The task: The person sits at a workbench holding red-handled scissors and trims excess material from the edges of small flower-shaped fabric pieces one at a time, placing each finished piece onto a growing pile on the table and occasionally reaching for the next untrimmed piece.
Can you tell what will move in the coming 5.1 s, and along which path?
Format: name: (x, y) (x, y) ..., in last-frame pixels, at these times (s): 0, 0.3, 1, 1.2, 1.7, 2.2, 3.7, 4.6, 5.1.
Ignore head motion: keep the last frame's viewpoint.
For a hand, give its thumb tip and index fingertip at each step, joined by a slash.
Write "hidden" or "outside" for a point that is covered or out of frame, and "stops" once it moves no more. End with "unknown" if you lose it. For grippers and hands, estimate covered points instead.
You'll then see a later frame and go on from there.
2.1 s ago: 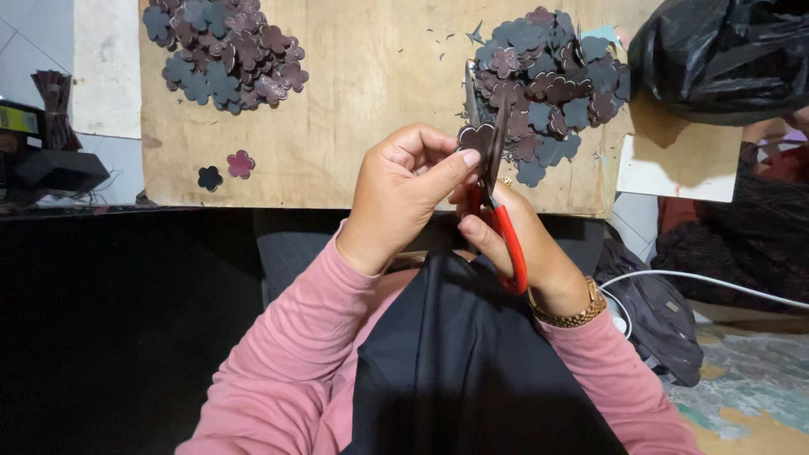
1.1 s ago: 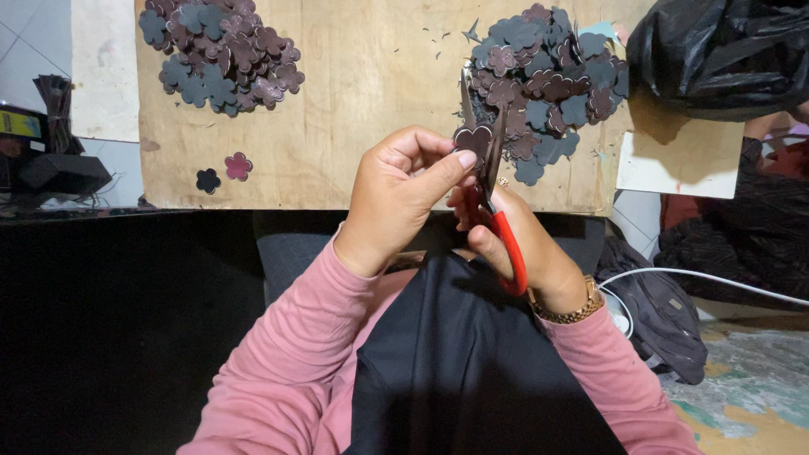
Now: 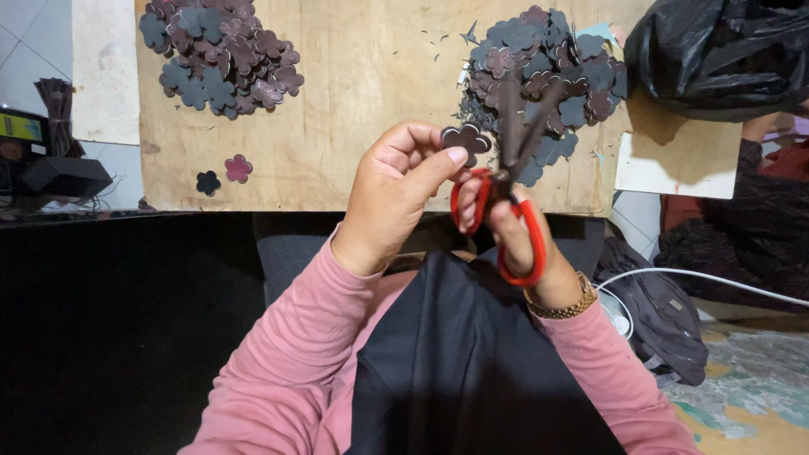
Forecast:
red-handled scissors: (502, 182) (539, 146) (473, 193) (472, 191) (467, 196) (465, 197) (462, 197) (475, 191) (469, 194)
dark brown flower-shaped fabric piece: (465, 142) (466, 150) (458, 141) (454, 141) (456, 139) (466, 151) (452, 154) (468, 136) (460, 140)
left hand: (457, 150)/(456, 142) (459, 159)/(453, 154) (444, 151)/(443, 137) (443, 148)/(429, 130) (442, 156)/(430, 106) (445, 165)/(420, 109) (444, 164)/(428, 130) (457, 153)/(427, 137) (449, 154)/(421, 135)
right hand: (506, 208)/(467, 182) (488, 177)/(482, 164) (448, 238)/(438, 198) (448, 232)/(441, 207) (448, 241)/(439, 217) (448, 243)/(440, 218) (470, 236)/(438, 224) (466, 226)/(448, 197) (470, 229)/(449, 216)

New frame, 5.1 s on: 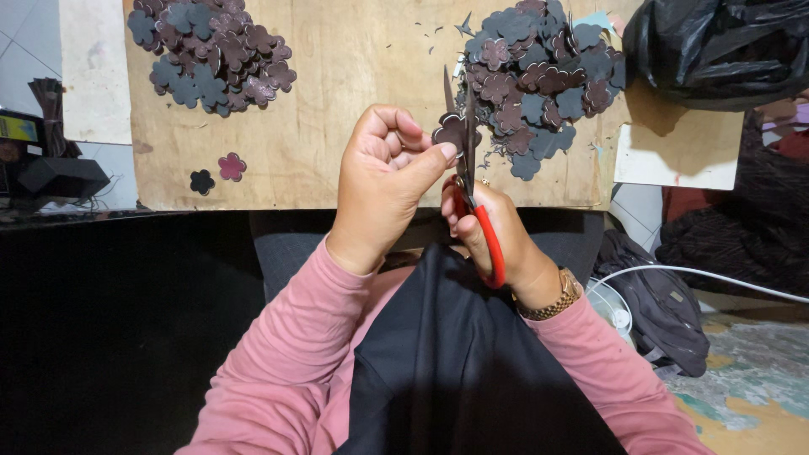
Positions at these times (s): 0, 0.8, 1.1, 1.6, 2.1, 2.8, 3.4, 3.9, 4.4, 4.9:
red-handled scissors: (465, 190) (478, 179) (521, 137) (528, 146) (556, 141) (533, 145) (472, 190) stops
dark brown flower-shaped fabric piece: (455, 134) (442, 124) (455, 149) (458, 148) (462, 150) (446, 144) (456, 138) (459, 139) (458, 136) (466, 132)
left hand: (444, 149)/(416, 130) (433, 142)/(430, 117) (451, 161)/(449, 149) (449, 153)/(457, 151) (454, 151)/(465, 151) (444, 154)/(447, 141) (447, 156)/(438, 138) (451, 158)/(442, 140) (450, 156)/(441, 136) (453, 152)/(456, 164)
right hand: (466, 225)/(446, 211) (458, 200)/(445, 200) (472, 158)/(464, 146) (476, 168)/(461, 153) (498, 168)/(487, 172) (480, 177)/(478, 181) (448, 235)/(439, 188) (453, 225)/(450, 217) (472, 214)/(449, 211) (487, 218)/(442, 216)

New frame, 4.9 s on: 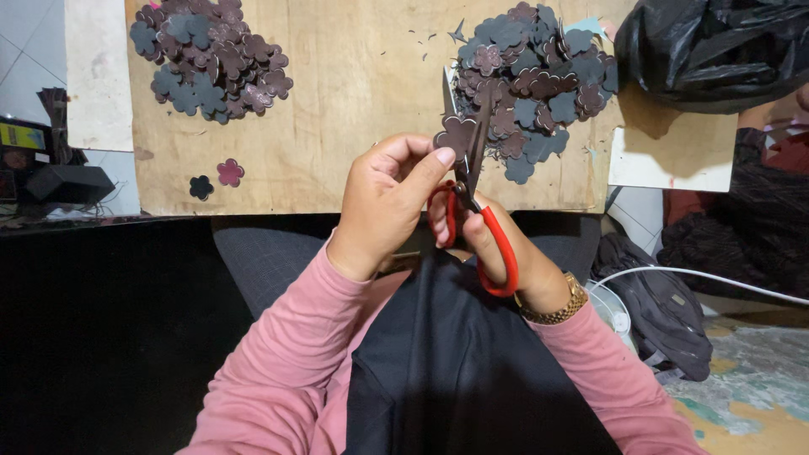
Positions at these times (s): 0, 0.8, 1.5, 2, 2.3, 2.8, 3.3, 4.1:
red-handled scissors: (464, 192) (459, 200) (456, 203) (523, 160) (515, 150) (570, 130) (496, 167) (460, 197)
dark brown flower-shaped fabric piece: (456, 136) (444, 146) (440, 151) (451, 150) (456, 162) (458, 156) (424, 154) (451, 147)
left hand: (444, 157)/(447, 168) (431, 161)/(431, 166) (435, 171)/(435, 176) (444, 169)/(441, 172) (445, 172)/(446, 163) (452, 160)/(457, 163) (419, 160)/(421, 146) (440, 157)/(439, 152)
right hand: (478, 222)/(436, 220) (461, 235)/(442, 224) (462, 234)/(439, 229) (476, 185)/(466, 183) (468, 179)/(457, 162) (517, 158)/(506, 163) (455, 207)/(460, 215) (429, 234)/(432, 199)

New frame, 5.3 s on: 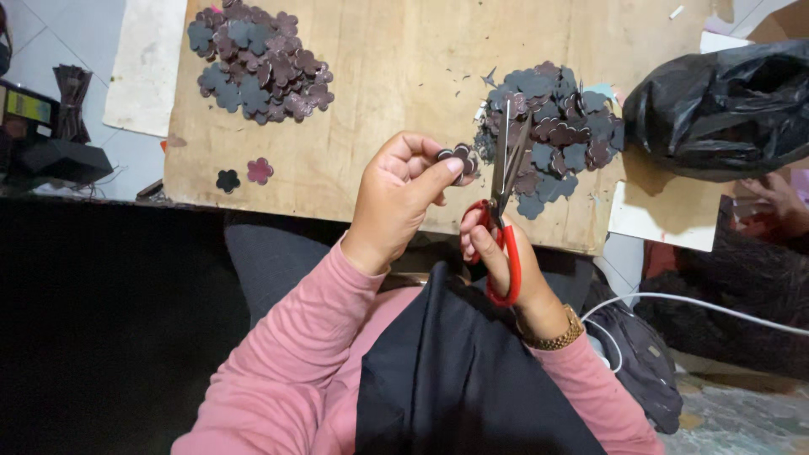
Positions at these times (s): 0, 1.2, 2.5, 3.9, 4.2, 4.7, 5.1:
red-handled scissors: (497, 202) (479, 223) (481, 224) (472, 227) (472, 227) (470, 225) (468, 222)
dark brown flower-shaped fabric piece: (458, 161) (473, 197) (477, 198) (459, 192) (459, 193) (456, 192) (447, 187)
left hand: (451, 163)/(443, 153) (467, 185)/(458, 177) (475, 192)/(466, 184) (464, 191)/(454, 140) (462, 191)/(448, 142) (460, 192)/(447, 145) (459, 190)/(448, 135)
right hand: (474, 229)/(464, 229) (457, 255)/(446, 223) (475, 250)/(453, 238) (469, 254)/(442, 234) (471, 253)/(444, 234) (465, 249)/(450, 247) (459, 242)/(453, 253)

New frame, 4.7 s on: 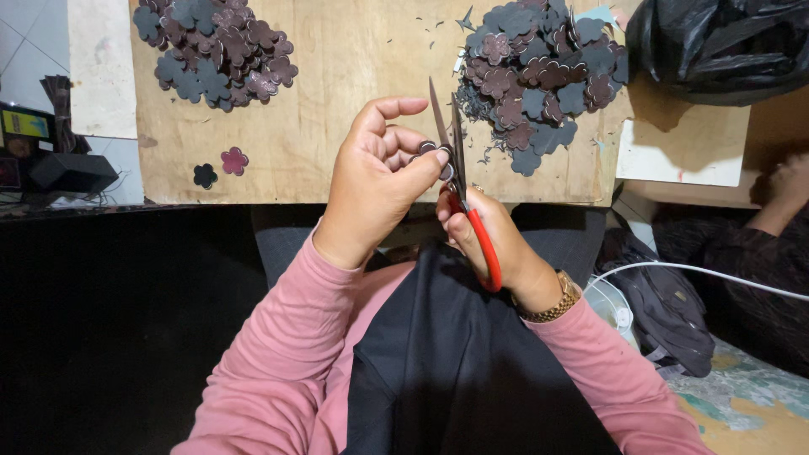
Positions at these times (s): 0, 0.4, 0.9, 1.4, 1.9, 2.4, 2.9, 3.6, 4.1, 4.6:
dark brown flower-shaped fabric piece: (436, 158) (426, 153) (431, 140) (437, 142) (441, 144) (440, 144) (435, 139) (429, 134) stops
left hand: (440, 157)/(421, 106) (438, 155)/(420, 95) (436, 145)/(433, 133) (443, 147)/(436, 139) (447, 148)/(442, 140) (446, 148)/(441, 137) (443, 147)/(426, 116) (432, 141)/(418, 101) (431, 140)/(408, 96) (430, 142)/(404, 94)

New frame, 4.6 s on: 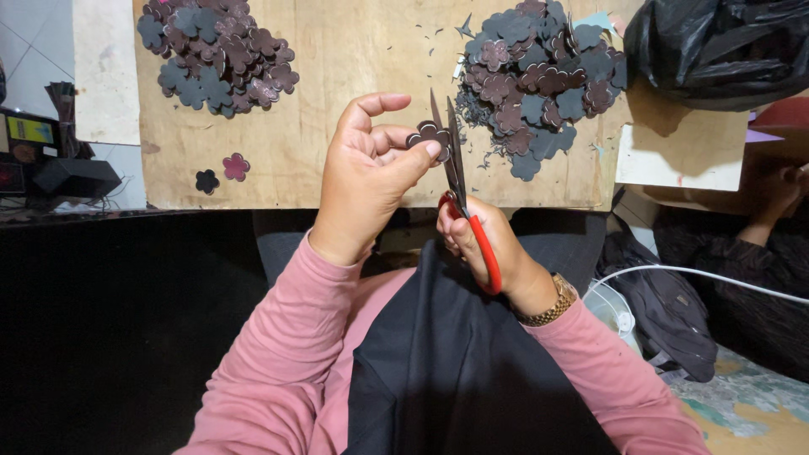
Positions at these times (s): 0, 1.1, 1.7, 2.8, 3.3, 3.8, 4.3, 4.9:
red-handled scissors: (458, 197) (455, 200) (453, 204) (504, 68) (505, 81) (510, 86) (514, 84) outside
dark brown flower-shaped fabric piece: (429, 142) (421, 146) (425, 153) (428, 64) (439, 35) (451, 4) (448, 4) outside
left hand: (430, 148)/(404, 101) (422, 154)/(397, 98) (424, 161)/(405, 108) (431, 61)/(426, 40) (453, 22)/(448, 5) outside outside outside
right hand: (458, 226)/(448, 234) (445, 223)/(446, 229) (452, 236)/(441, 232) (476, 64)/(459, 78) (470, 92)/(459, 99) (469, 97)/(461, 104) (466, 95)/(458, 98) outside

